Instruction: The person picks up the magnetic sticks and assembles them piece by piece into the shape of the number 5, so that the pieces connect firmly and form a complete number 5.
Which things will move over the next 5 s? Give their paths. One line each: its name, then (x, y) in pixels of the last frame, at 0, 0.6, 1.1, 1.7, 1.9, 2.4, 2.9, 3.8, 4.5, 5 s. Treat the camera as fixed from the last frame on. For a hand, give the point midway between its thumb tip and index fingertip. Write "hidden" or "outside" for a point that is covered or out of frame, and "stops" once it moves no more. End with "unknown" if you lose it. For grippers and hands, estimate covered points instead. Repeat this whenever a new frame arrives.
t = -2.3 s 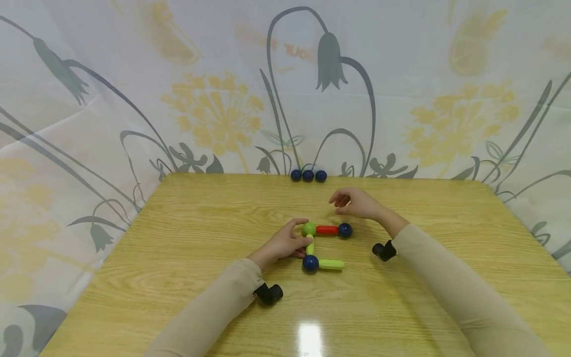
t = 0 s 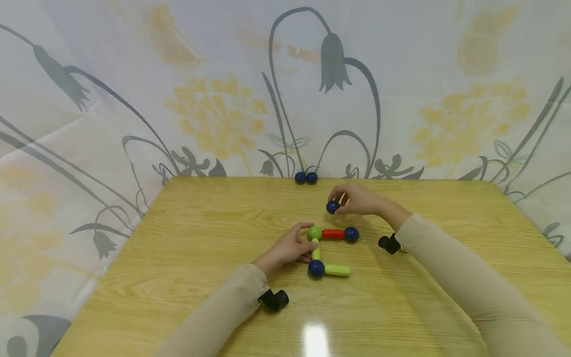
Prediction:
dark blue magnetic ball: (333, 206) (337, 227) (346, 241) (356, 262) (358, 267) (359, 270) (361, 265) stops
lime green magnetic stick: hidden (410, 249) (410, 249) (410, 249) (410, 249) (410, 249) (411, 249) (411, 249) (407, 266) (391, 283)
right hand: (334, 208) (337, 227) (346, 242) (356, 262) (358, 267) (362, 269) (382, 258) (404, 250) (401, 262) (382, 272)

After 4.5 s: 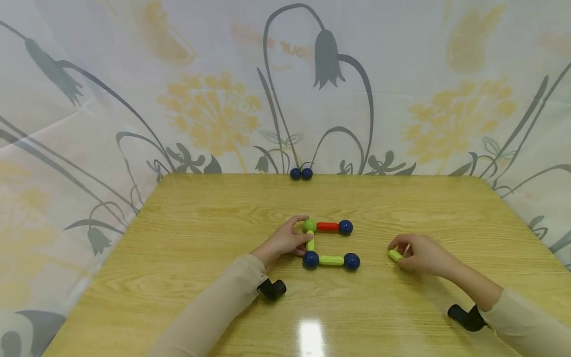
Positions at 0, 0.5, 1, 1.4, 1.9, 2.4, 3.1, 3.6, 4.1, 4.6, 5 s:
dark blue magnetic ball: (352, 261) (352, 261) (352, 261) (352, 261) (352, 261) (352, 261) (352, 261) (352, 261) (352, 261) (353, 256) (350, 249)
dark blue magnetic ball: (295, 174) (295, 174) (295, 174) (295, 174) (295, 174) (295, 174) (295, 174) (301, 184) (299, 188) (315, 212) (328, 235)
lime green magnetic stick: (398, 258) (382, 274) (363, 277) (359, 277) (359, 276) (359, 277) (361, 277) (360, 276) (360, 276) (359, 276) (355, 269)
left hand: (313, 226) (316, 222) (317, 222) (316, 221) (307, 201) (299, 180) (303, 174) (308, 185) (308, 187) (322, 210) (334, 233)
right hand: (393, 255) (374, 265) (358, 260) (354, 260) (354, 260) (355, 261) (356, 262) (354, 262) (354, 261) (355, 258) (351, 252)

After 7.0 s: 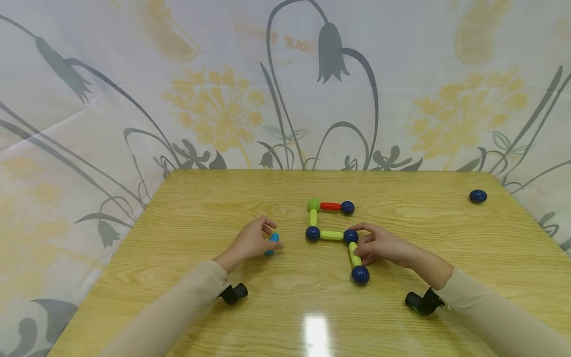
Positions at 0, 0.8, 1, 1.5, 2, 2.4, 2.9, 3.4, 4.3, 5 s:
light blue magnetic stick: (272, 244) (291, 251) (301, 255) (327, 267) (341, 276) stops
left hand: (283, 236) (296, 249) (307, 253) (334, 266) (347, 275) (342, 266) (322, 234) stops
right hand: (353, 240) (354, 239) (354, 239) (355, 239) (355, 239) (356, 239) (355, 238) (374, 226) (424, 212) (483, 195)

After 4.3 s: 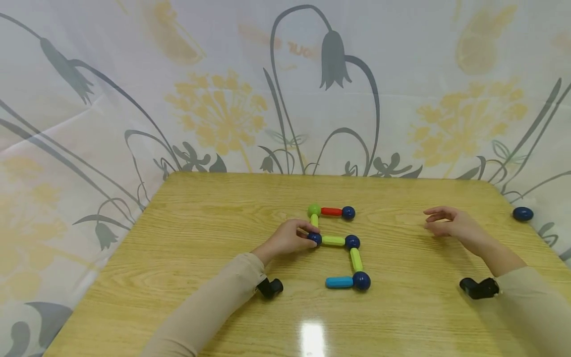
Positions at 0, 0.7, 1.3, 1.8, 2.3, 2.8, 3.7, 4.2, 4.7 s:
dark blue magnetic ball: (523, 214) hidden hidden (503, 220) (464, 227) (425, 230) (360, 252) (331, 268) (315, 274)
right hand: (424, 219) (482, 202) unknown

